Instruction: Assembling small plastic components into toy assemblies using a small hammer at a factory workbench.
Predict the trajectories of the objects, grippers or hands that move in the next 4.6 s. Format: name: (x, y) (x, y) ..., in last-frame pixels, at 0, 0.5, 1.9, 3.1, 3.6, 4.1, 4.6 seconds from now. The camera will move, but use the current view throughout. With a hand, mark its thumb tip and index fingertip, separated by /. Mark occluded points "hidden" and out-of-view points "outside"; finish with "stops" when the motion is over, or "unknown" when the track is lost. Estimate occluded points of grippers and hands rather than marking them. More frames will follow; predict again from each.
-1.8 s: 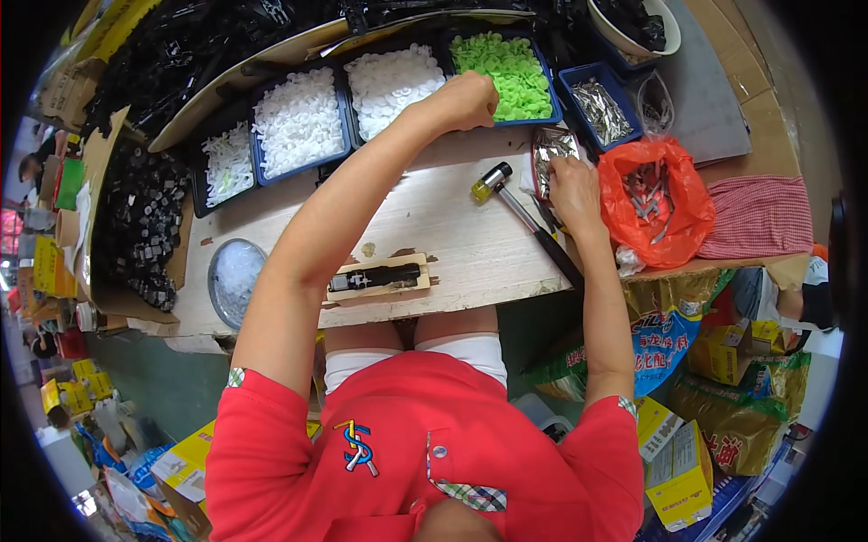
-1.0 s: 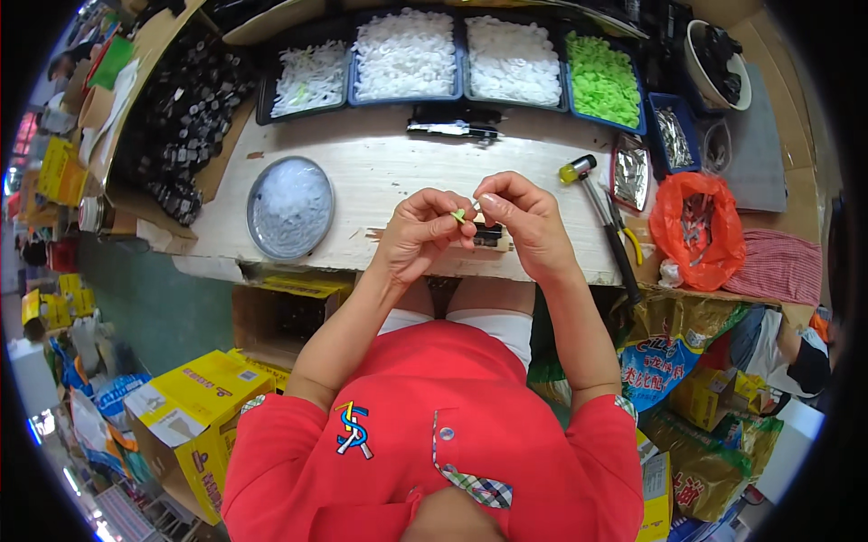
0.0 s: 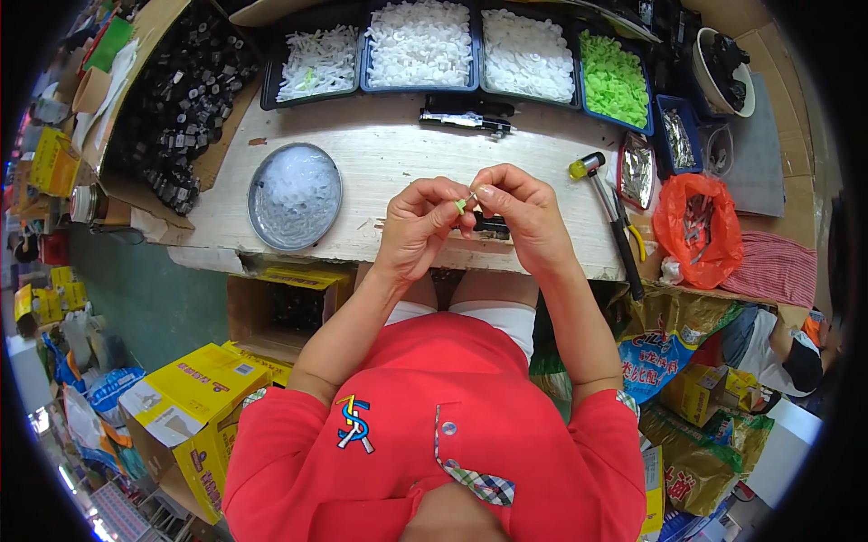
left hand: (450, 207)/(453, 195) (452, 207)/(452, 196) (458, 229)/(454, 222) (456, 227)/(453, 212) (330, 92)/(322, 77) (334, 76)/(330, 61) (328, 63)/(322, 61)
right hand: (483, 190)/(475, 187) (484, 188)/(477, 186) (480, 227)/(484, 226) (617, 203)/(620, 196) (694, 242)/(695, 230) (684, 223)/(690, 221) (685, 229)/(687, 224)

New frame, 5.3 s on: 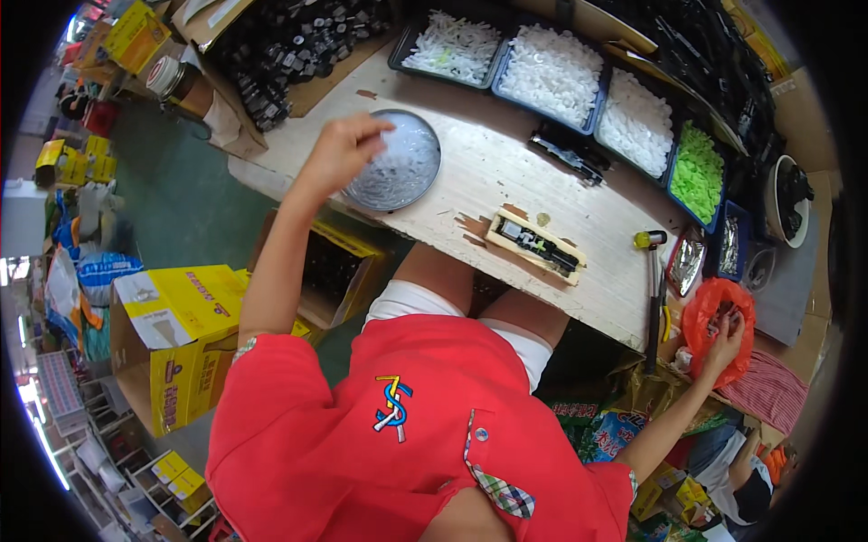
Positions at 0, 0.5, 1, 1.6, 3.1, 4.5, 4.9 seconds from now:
slim white plastic part: (385, 129) hidden hidden (511, 210) (541, 244) stops
flat gray metal strip: hidden (718, 294) (605, 246) (548, 234) (574, 263) (561, 254) (559, 256)
left hand: (383, 143)/(387, 129) (397, 181)/(400, 174) (395, 178)/(396, 175) (497, 213)/(501, 204) (527, 251)/(534, 235) (527, 252)/(526, 247) (526, 252)/(525, 249)
right hand: (730, 317)/(738, 310) (715, 292)/(722, 283) (612, 256)/(615, 241) (544, 246)/(550, 234) (578, 264)/(576, 266) (566, 260)/(576, 266) (563, 260)/(575, 269)

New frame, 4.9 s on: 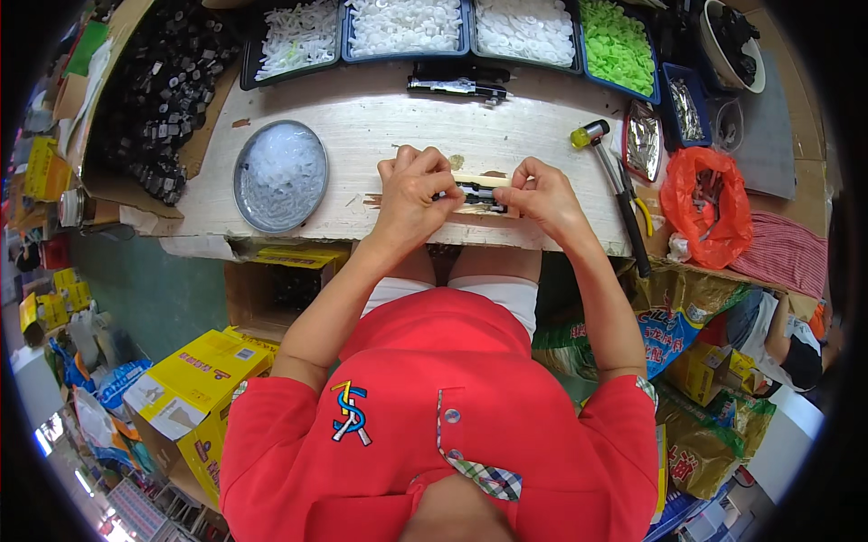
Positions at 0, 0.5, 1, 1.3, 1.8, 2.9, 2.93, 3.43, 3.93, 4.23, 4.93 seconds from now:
small hammer with yellow head: (620, 192) (620, 192) (620, 192) (620, 192) (620, 192) (620, 192) (620, 192) (613, 195) (568, 245) (558, 249) (520, 220)
black plastic toy cover: hidden hidden outside outside outside (443, 190) (446, 191) (463, 192) stops
left hand: (455, 201)/(452, 200) (450, 206)/(447, 203) (456, 208)/(450, 204) (453, 205)/(449, 202) (455, 201)/(453, 184) (422, 198)/(433, 170) (421, 198)/(434, 170) (417, 198)/(463, 191) (426, 199)/(461, 189) (437, 199)/(464, 190) (424, 194)/(439, 154)
right hand: (500, 193)/(518, 197) (543, 118)/(550, 124) outside outside outside (473, 195)/(468, 165) (480, 191)/(477, 161) (600, 176)/(604, 164) (540, 223)/(542, 200) (530, 226)/(537, 201) (494, 195)/(495, 189)

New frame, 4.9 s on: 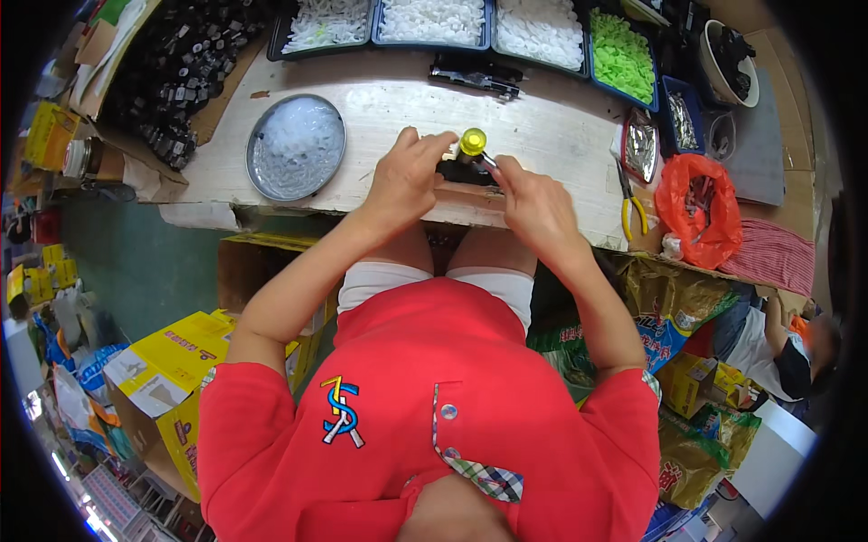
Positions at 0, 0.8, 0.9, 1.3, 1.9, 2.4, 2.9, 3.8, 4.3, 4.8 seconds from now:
small hammer with yellow head: (526, 202) (521, 179) (552, 182) (561, 218) (599, 194) stops
black plastic toy housing: (464, 173) (464, 173) (464, 173) (464, 173) (488, 124) (488, 96) stops
black plastic toy cover: (464, 171) (464, 171) (464, 171) (464, 171) (489, 120) (487, 93) stops
black plastic toy housing: hidden hidden hidden hidden hidden outside (543, 5) hidden hidden hidden
left hand: (435, 176)/(454, 138) (469, 223)/(484, 203) (463, 209)/(478, 192) (457, 196)/(470, 182) (473, 135)/(484, 123) (422, 98)/(424, 79) (212, 159)/(199, 152) (206, 131)/(183, 123) (248, 159)/(219, 133) (244, 147)/(233, 139)
right hand: (502, 179)/(503, 175) (493, 154)/(498, 158) (524, 157)/(526, 156) (537, 199)/(539, 186) (587, 166)/(586, 154) outside (548, 28)/(538, 13) (452, 200)/(439, 160) (452, 207)/(438, 159) unknown

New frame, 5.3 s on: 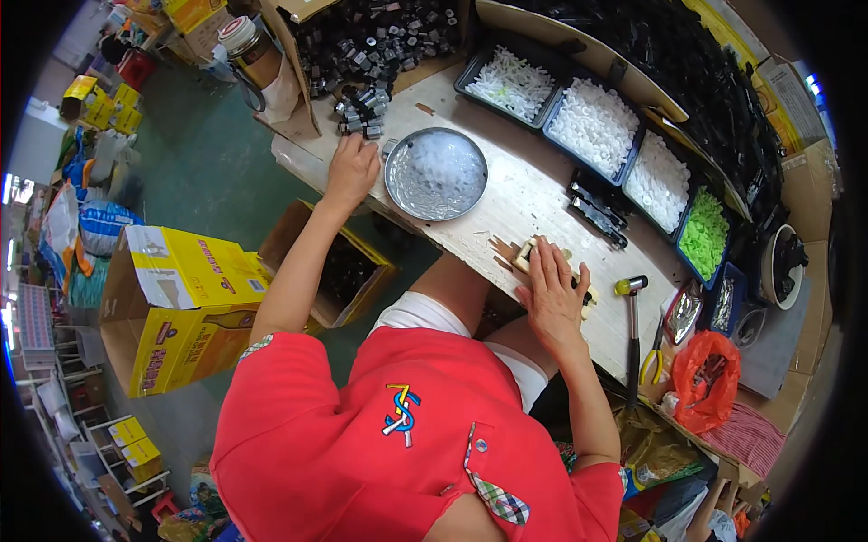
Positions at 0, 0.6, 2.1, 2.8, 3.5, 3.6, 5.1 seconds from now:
small gray-black block: (432, 165) (509, 216) (541, 258) stops
small white plastic gear: hidden hidden hidden (585, 226) (565, 262) (565, 262) (543, 266)
thin metal pin: hidden hidden hidden (629, 280) (573, 261) (573, 260) hidden
left hand: (375, 157)/(378, 143) (505, 206)/(508, 211) (593, 160)/(592, 151) (579, 223)/(587, 215) (563, 265)/(574, 246) (562, 265)/(573, 245) (539, 262)/(548, 251)

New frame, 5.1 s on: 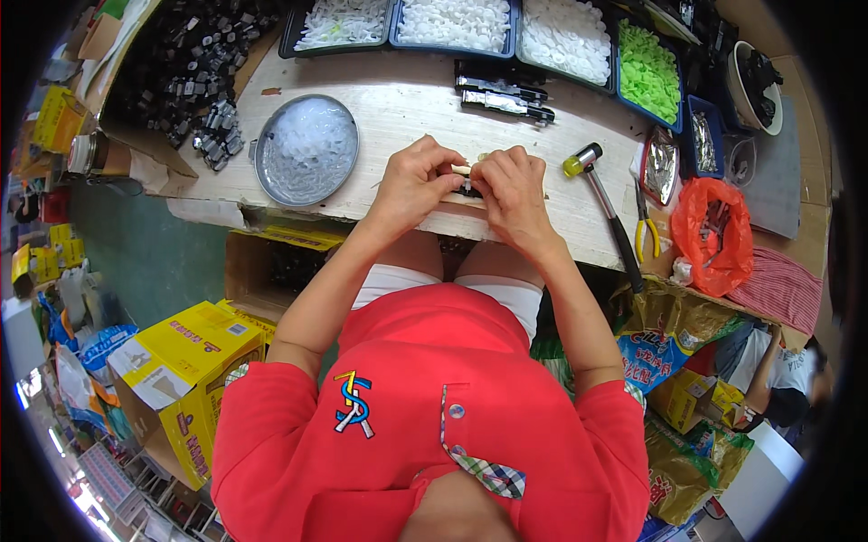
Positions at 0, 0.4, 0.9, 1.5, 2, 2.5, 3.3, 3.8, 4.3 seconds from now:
small white plastic part: hidden hidden hidden hidden hidden (531, 164) (488, 181) (470, 185) (478, 186)
thin metal pin: hidden hidden hidden hidden hidden (547, 155) (493, 177) hidden hidden
left hand: (460, 181)/(463, 165) (466, 184)/(459, 168) (521, 76)/(516, 67) (533, 40)/(535, 38) (541, 34)/(541, 30) (523, 159)/(529, 151) (476, 183)/(484, 179) (467, 196)/(471, 174) (475, 195)/(477, 178)
right hand: (479, 182)/(478, 179) (524, 172)/(524, 167) (638, 144)/(633, 129) (639, 143)/(635, 135) (623, 150)/(624, 144) (564, 149)/(564, 137) (500, 178)/(497, 167) (495, 196)/(493, 189) (500, 199)/(496, 188)

